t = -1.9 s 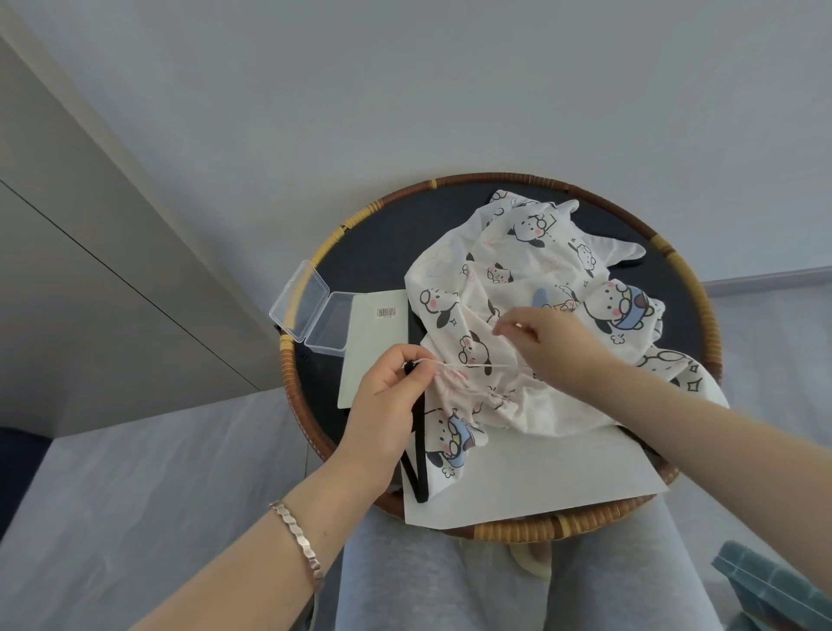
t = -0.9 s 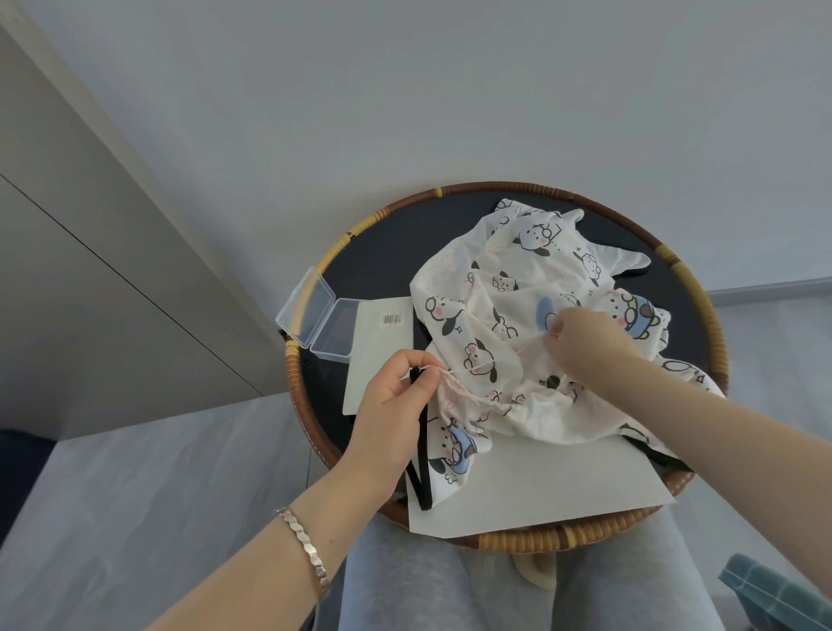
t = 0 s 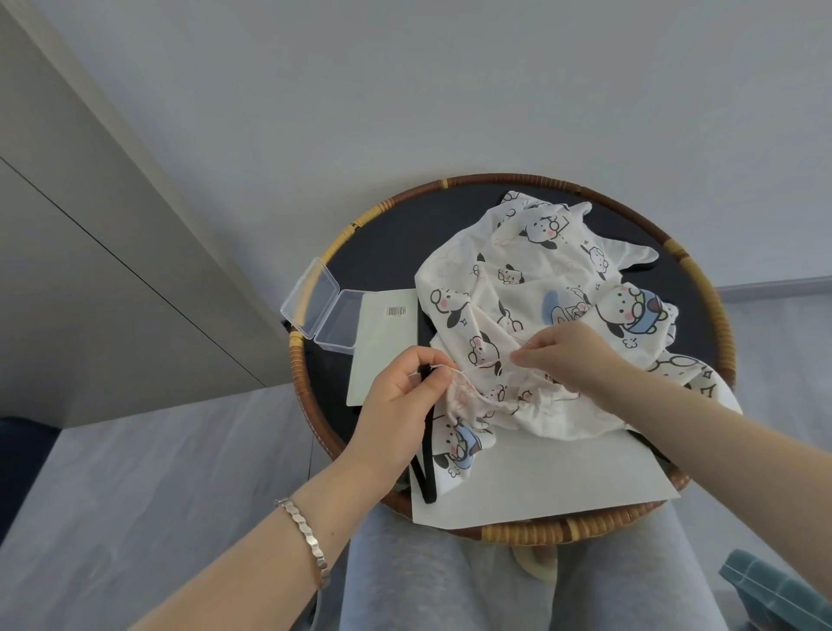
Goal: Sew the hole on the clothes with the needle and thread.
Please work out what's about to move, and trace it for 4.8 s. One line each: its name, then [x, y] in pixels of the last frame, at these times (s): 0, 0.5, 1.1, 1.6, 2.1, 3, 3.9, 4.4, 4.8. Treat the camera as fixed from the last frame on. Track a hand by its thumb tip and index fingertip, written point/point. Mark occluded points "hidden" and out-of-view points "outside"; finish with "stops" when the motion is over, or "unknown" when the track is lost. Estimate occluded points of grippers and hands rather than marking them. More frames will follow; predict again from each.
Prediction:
sewing needle with white thread: [512, 356] [479, 357] [467, 362] [463, 368] [460, 369] [460, 360] [558, 315] [466, 343] [471, 349]
left hand: [450, 366]/[462, 370] [436, 355]/[450, 355] [433, 354]/[447, 356] [433, 358]/[451, 364] [436, 360]/[456, 367] [464, 365]/[464, 370] [410, 328]/[406, 330] [438, 337]/[434, 347] [449, 339]/[449, 350]
right hand: [508, 356]/[520, 367] [483, 343]/[479, 361] [472, 348]/[469, 366] [467, 351]/[465, 373] [463, 356]/[461, 374] [469, 363]/[447, 357] [568, 310]/[558, 308] [466, 333]/[465, 347] [471, 338]/[469, 343]

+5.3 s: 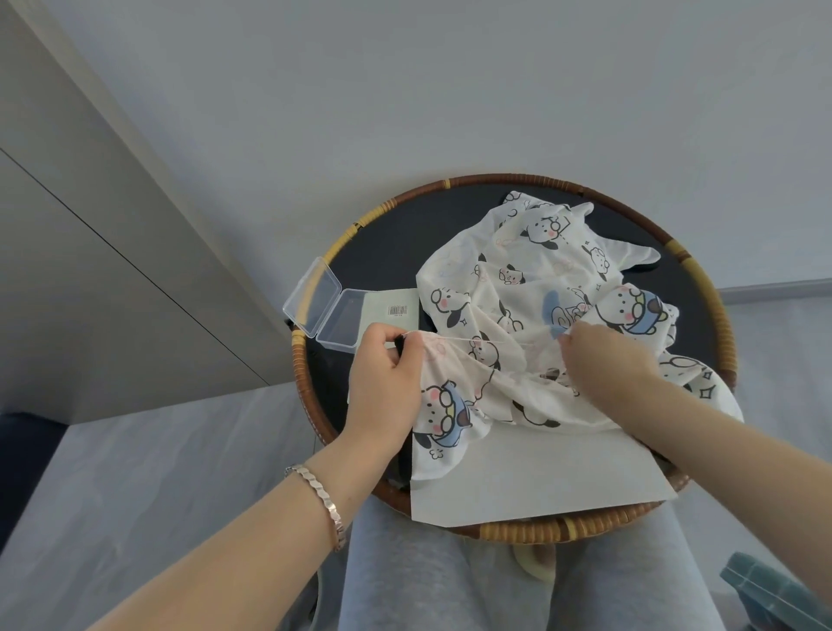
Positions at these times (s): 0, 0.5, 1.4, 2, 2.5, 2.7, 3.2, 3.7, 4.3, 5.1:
sewing needle with white thread: [559, 338] [451, 348] [464, 344] [451, 371] [436, 383] [436, 395] [434, 396] [433, 377] [454, 375] [537, 326]
left hand: [412, 323]/[407, 326] [422, 330]/[420, 338] [450, 343]/[451, 346] [442, 371]/[439, 363] [420, 366]/[423, 357] [421, 366]/[424, 357] [425, 365]/[428, 359] [433, 375]/[429, 356] [445, 383]/[461, 373] [435, 365]/[444, 368]
right hand: [582, 348]/[572, 343] [444, 344]/[450, 351] [459, 347]/[461, 339] [447, 372]/[460, 379] [447, 385]/[427, 391] [442, 394]/[430, 415] [442, 394]/[431, 421] [436, 378]/[426, 396] [445, 372]/[454, 367] [553, 322]/[541, 324]

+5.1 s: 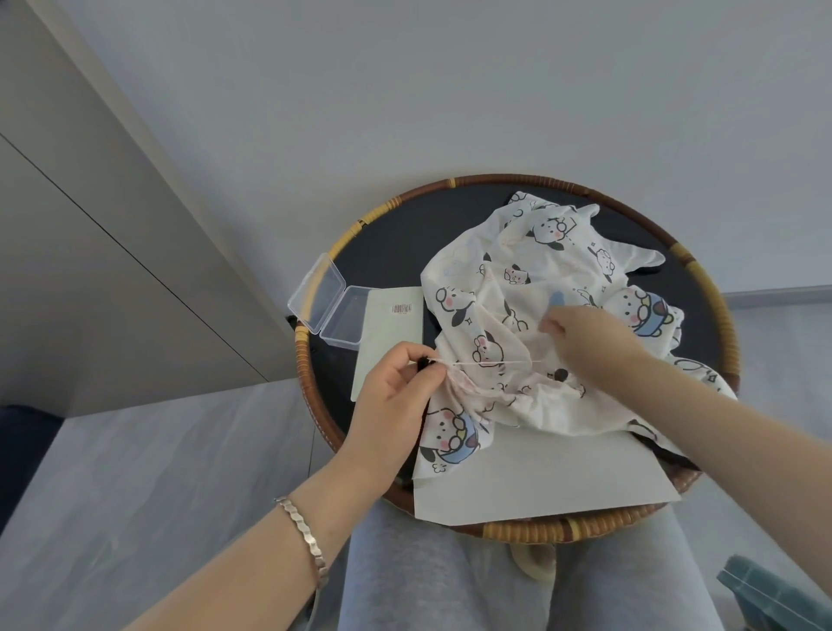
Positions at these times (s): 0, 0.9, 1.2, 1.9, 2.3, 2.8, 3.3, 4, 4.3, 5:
sewing needle with white thread: [542, 327] [512, 339] [461, 362] [477, 348] [462, 360] [451, 361] [453, 354] [475, 318] [593, 310] [503, 352]
left hand: [443, 363]/[452, 365] [442, 366]/[454, 366] [443, 368]/[455, 365] [426, 364]/[455, 355] [424, 363]/[442, 356] [439, 367]/[455, 363] [452, 364]/[455, 356] [413, 342]/[410, 342] [403, 342]/[400, 339] [424, 341]/[422, 339]
right hand: [559, 322]/[546, 324] [512, 335]/[509, 337] [455, 359]/[463, 375] [482, 338]/[476, 352] [466, 350]/[466, 367] [455, 364]/[447, 378] [456, 355]/[446, 349] [484, 309]/[477, 322] [619, 320]/[597, 308] [504, 346]/[507, 359]

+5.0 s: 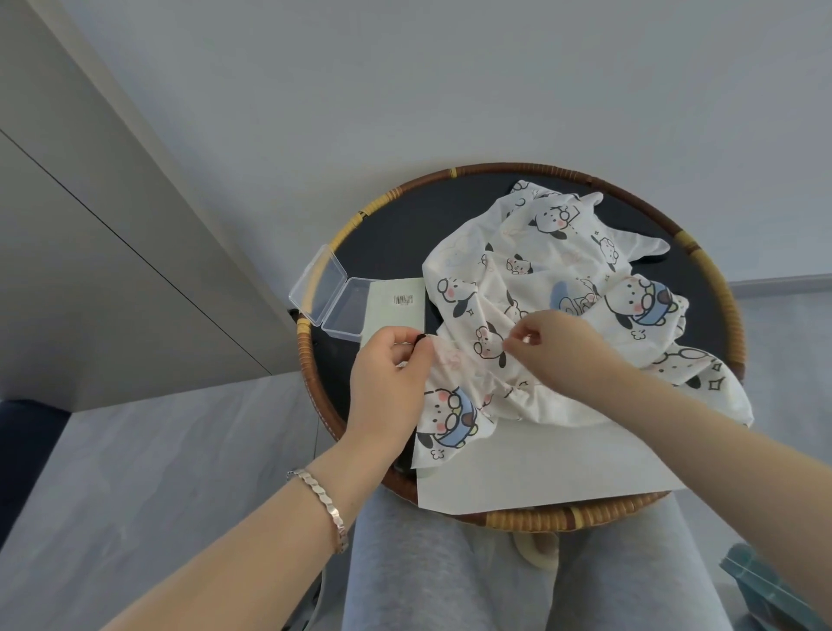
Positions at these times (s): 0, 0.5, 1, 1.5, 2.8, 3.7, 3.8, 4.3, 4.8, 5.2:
sewing needle with white thread: [506, 342] [571, 347] [550, 321] [451, 366] [444, 375] [459, 347] [458, 347] [484, 319] [563, 309] [455, 340]
left hand: [426, 332]/[424, 329] [391, 325]/[389, 322] [398, 336]/[396, 331] [425, 344]/[425, 340] [439, 349]/[444, 350] [449, 361]/[473, 355] [455, 358]/[481, 351] [460, 339]/[479, 343] [428, 335]/[446, 332] [440, 339]/[456, 338]
right hand: [507, 336]/[509, 349] [592, 352]/[594, 357] [554, 320]/[545, 317] [457, 362]/[445, 376] [450, 363]/[439, 386] [450, 360]/[441, 350] [449, 351]/[438, 353] [487, 302]/[482, 298] [585, 306]/[569, 303] [449, 345]/[446, 355]

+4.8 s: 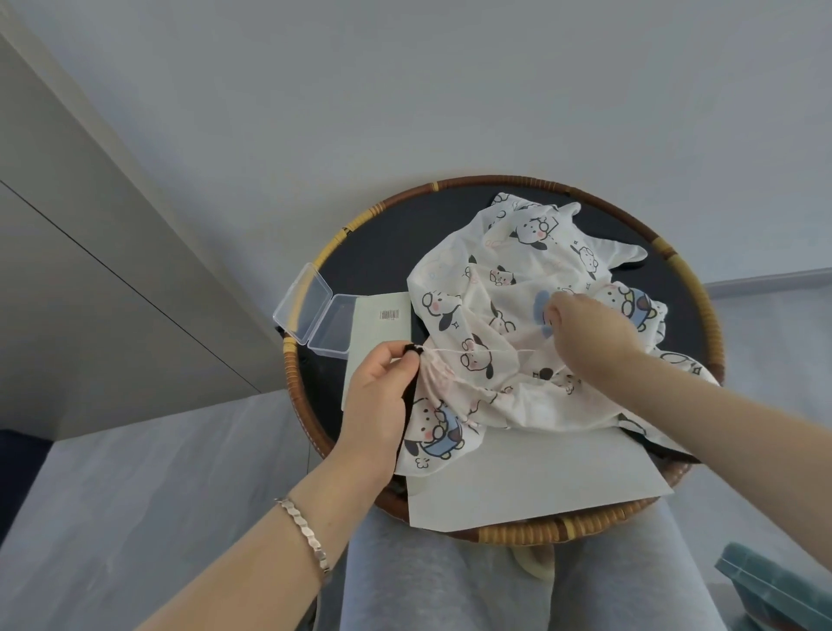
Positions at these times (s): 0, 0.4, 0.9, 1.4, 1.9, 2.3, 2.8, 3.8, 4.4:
sewing needle with white thread: [546, 319] [439, 356] [558, 328] [441, 360] [468, 339] [455, 358] [449, 367] [451, 358] [453, 354]
left hand: [413, 351]/[431, 348] [424, 355]/[440, 353] [415, 359]/[436, 359] [424, 359]/[441, 359] [419, 365]/[444, 356] [422, 365]/[436, 357] [426, 368]/[446, 360] [436, 365]/[450, 365] [440, 356]/[448, 353]
right hand: [567, 315]/[552, 312] [433, 361]/[431, 370] [571, 327]/[570, 338] [435, 362]/[442, 380] [469, 332]/[462, 344] [463, 349]/[456, 364] [454, 357]/[447, 371] [452, 366]/[451, 374] [453, 356]/[446, 360]

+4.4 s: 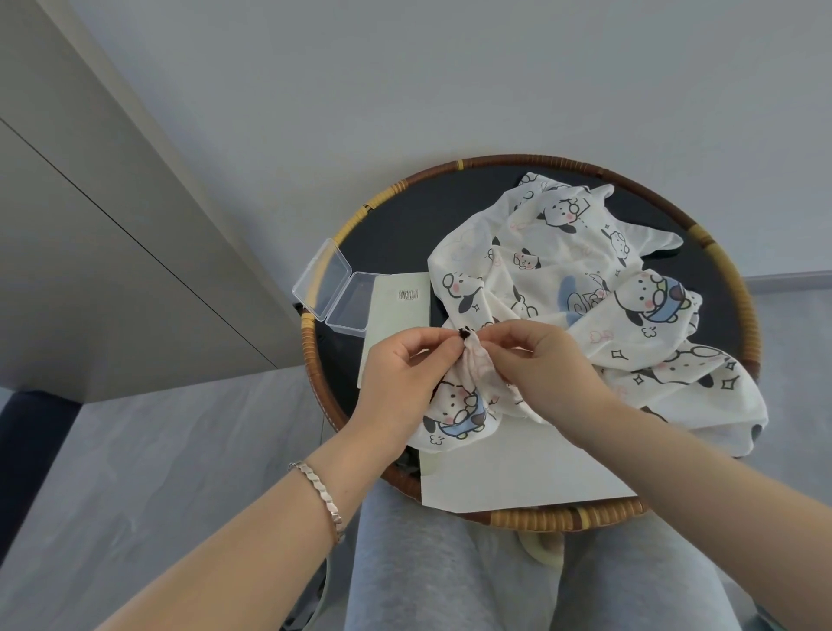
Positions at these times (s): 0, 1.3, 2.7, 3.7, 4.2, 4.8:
sewing needle with white thread: [474, 336] [469, 311] [471, 339] [453, 336] [559, 333] [462, 344]
left hand: [461, 337]/[470, 334] [462, 328]/[469, 333] [436, 321]/[439, 326] [448, 328]/[448, 333] [415, 326]/[415, 328] [452, 335]/[456, 341]
right hand: [474, 337]/[467, 342] [481, 305]/[467, 303] [467, 334]/[491, 344] [446, 337]/[451, 334] [571, 339]/[573, 350] [458, 340]/[462, 342]

